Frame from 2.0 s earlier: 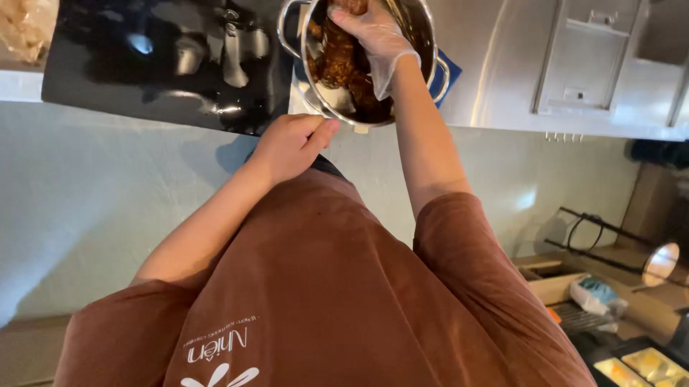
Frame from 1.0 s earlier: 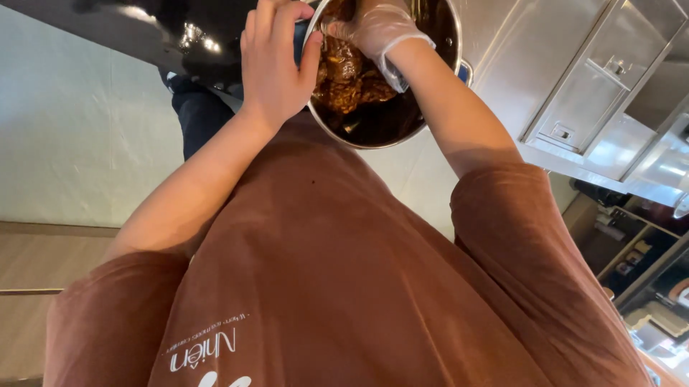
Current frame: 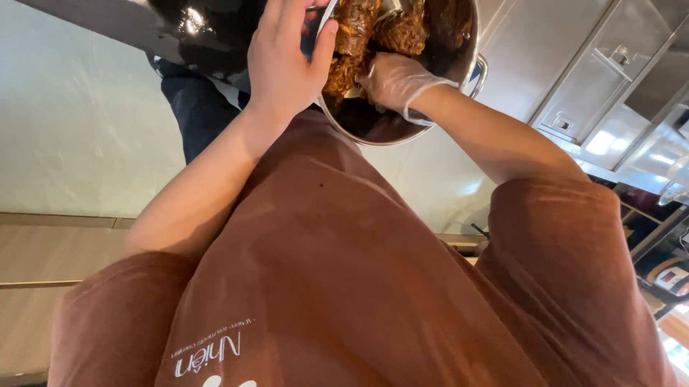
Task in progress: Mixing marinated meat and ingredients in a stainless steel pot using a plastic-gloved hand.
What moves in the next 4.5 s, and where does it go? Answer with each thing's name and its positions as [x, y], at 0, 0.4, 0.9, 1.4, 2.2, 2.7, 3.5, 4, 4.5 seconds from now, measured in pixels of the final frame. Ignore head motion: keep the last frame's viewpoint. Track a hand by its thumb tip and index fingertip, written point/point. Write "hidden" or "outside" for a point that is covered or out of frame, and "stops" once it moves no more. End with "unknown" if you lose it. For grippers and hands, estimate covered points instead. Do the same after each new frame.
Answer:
right hand: [359, 80]/[384, 91] [358, 92]/[374, 70] [375, 71]/[376, 66] [373, 92]/[385, 97] [367, 83]/[368, 63] [396, 76]/[399, 73] [407, 48]/outside [377, 55]/[411, 48] [383, 60]/[396, 60]

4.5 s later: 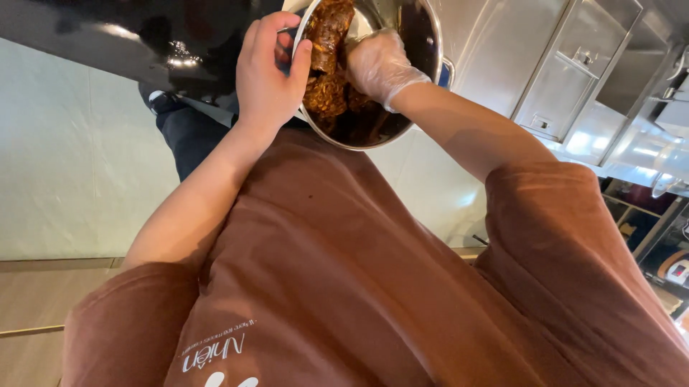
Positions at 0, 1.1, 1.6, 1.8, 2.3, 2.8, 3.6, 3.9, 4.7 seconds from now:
stainless steel pot: [367, 69] [374, 66] [375, 67] [373, 66] [375, 68] [383, 65] [379, 64] [381, 61] [380, 58]
brown marinated meat: [332, 62] [346, 60] [335, 62] [334, 62] [338, 65] [346, 60] [343, 58] [348, 45] [347, 44]
left hand: [308, 43]/[295, 20] [307, 42]/[294, 21] [308, 46]/[296, 25] [307, 47]/[295, 26] [306, 48]/[295, 32] [317, 20]/[298, 0] [322, 13]/[296, 14] [322, 11]/[295, 14] [317, 10]/[293, 0]
right hand: [358, 74]/[371, 73] [356, 95]/[391, 83] [359, 66]/[382, 53] [344, 65]/[376, 70] [347, 43]/[367, 63] [376, 74]/[396, 40] [371, 63]/[390, 33] [347, 77]/[315, 39] [337, 99]/[327, 71]

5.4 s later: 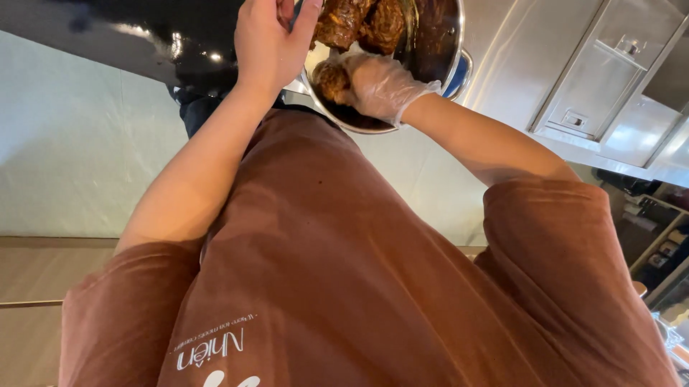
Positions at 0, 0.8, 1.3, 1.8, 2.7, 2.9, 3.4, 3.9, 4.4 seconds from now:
brown marinated meat: [349, 41] [352, 31] [351, 29] [358, 35] [352, 47] [354, 61] [352, 58] [349, 59] [350, 52]
left hand: outside/[287, 13] [313, 1]/outside outside outside/[290, 19] [323, 5]/outside [324, 8]/[303, 6] [319, 10]/[301, 7] [317, 9]/[295, 12] [319, 10]/[301, 3]
right hand: [342, 98]/[352, 66] [323, 95]/[336, 85] [309, 77]/[319, 78] [303, 74]/[305, 74] [361, 90]/[346, 76] [357, 70]/[365, 47] [366, 65]/[382, 73] [365, 77]/[382, 79] [362, 40]/[385, 43]

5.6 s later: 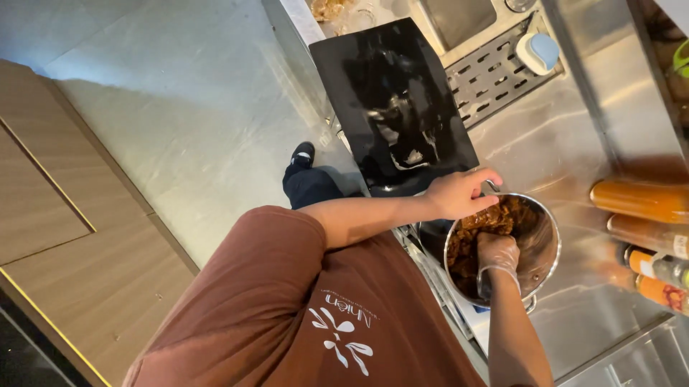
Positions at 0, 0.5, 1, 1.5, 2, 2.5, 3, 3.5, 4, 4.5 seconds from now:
stainless steel pot: [502, 250] [516, 251] [524, 247] [521, 249] stops
brown marinated meat: [478, 236] [491, 240] [492, 226] [491, 228] [486, 225] [496, 233] [497, 232] [497, 231] [486, 226] [480, 228]
left hand: [495, 203]/[497, 181] [510, 205]/[512, 185] [509, 201]/[512, 183] [510, 196]/[509, 181] [509, 195]/[509, 181] [509, 194]/[500, 184] [506, 192]/[491, 185] [506, 190]/[483, 188] [511, 191]/[483, 190] [512, 193]/[480, 192]
right hand: [483, 234]/[492, 244] [500, 235]/[505, 244] [503, 234]/[494, 250] [491, 240]/[502, 251] [497, 234]/[499, 245] [511, 244]/[515, 274] [502, 261]/[542, 247] [516, 255]/[531, 233] [493, 249]/[508, 234] [497, 238]/[502, 229]

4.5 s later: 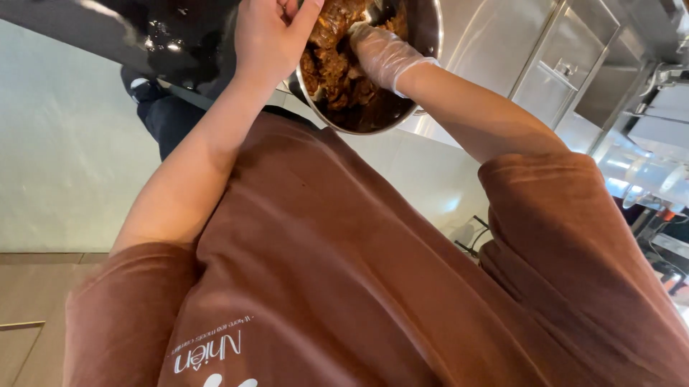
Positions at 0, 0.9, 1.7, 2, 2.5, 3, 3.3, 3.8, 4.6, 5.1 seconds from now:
stainless steel pot: [369, 58] [369, 48] [358, 36] [359, 44] [366, 60] [371, 64] [369, 69] [370, 67] [381, 61] [384, 64]
left hand: outside/[289, 24] outside/[290, 14] outside outside [312, 0]/[287, 1] outside/[294, 13] outside/[293, 17] outside/[292, 16] outside outside
right hand: [359, 55]/[358, 41] [352, 55]/[367, 82] [360, 61]/[359, 82] [345, 66]/[339, 75] [348, 82]/[366, 104] [354, 96]/[364, 63] [348, 102]/[361, 61] [350, 89]/[354, 60] [358, 34]/[381, 23] [348, 58]/[344, 19]

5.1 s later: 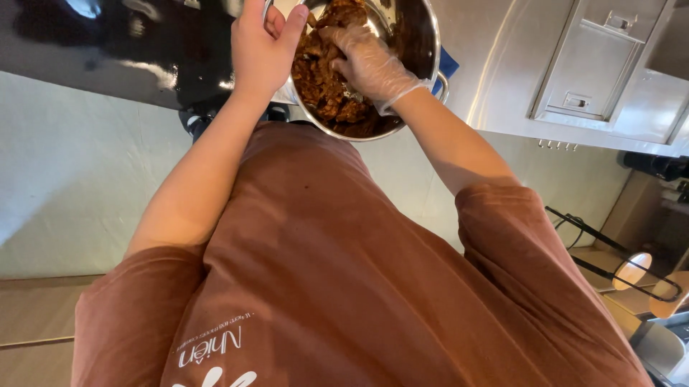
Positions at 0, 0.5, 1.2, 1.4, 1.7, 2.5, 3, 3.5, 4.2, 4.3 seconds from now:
left hand: [302, 8]/[284, 7] [304, 5]/[283, 30] [302, 4]/[281, 22] [302, 5]/[281, 27] [298, 6]/[278, 18] [299, 5]/[275, 28] [298, 5]/[277, 14] stops
right hand: [333, 65]/[324, 30] [337, 61]/[356, 67] [372, 62]/[387, 51] [363, 81]/[375, 79] [356, 90]/[370, 79] [358, 78]/[368, 76] [349, 66]/[372, 62] [329, 47]/[351, 20] [330, 16]/[338, 44] [333, 4]/[327, 28]

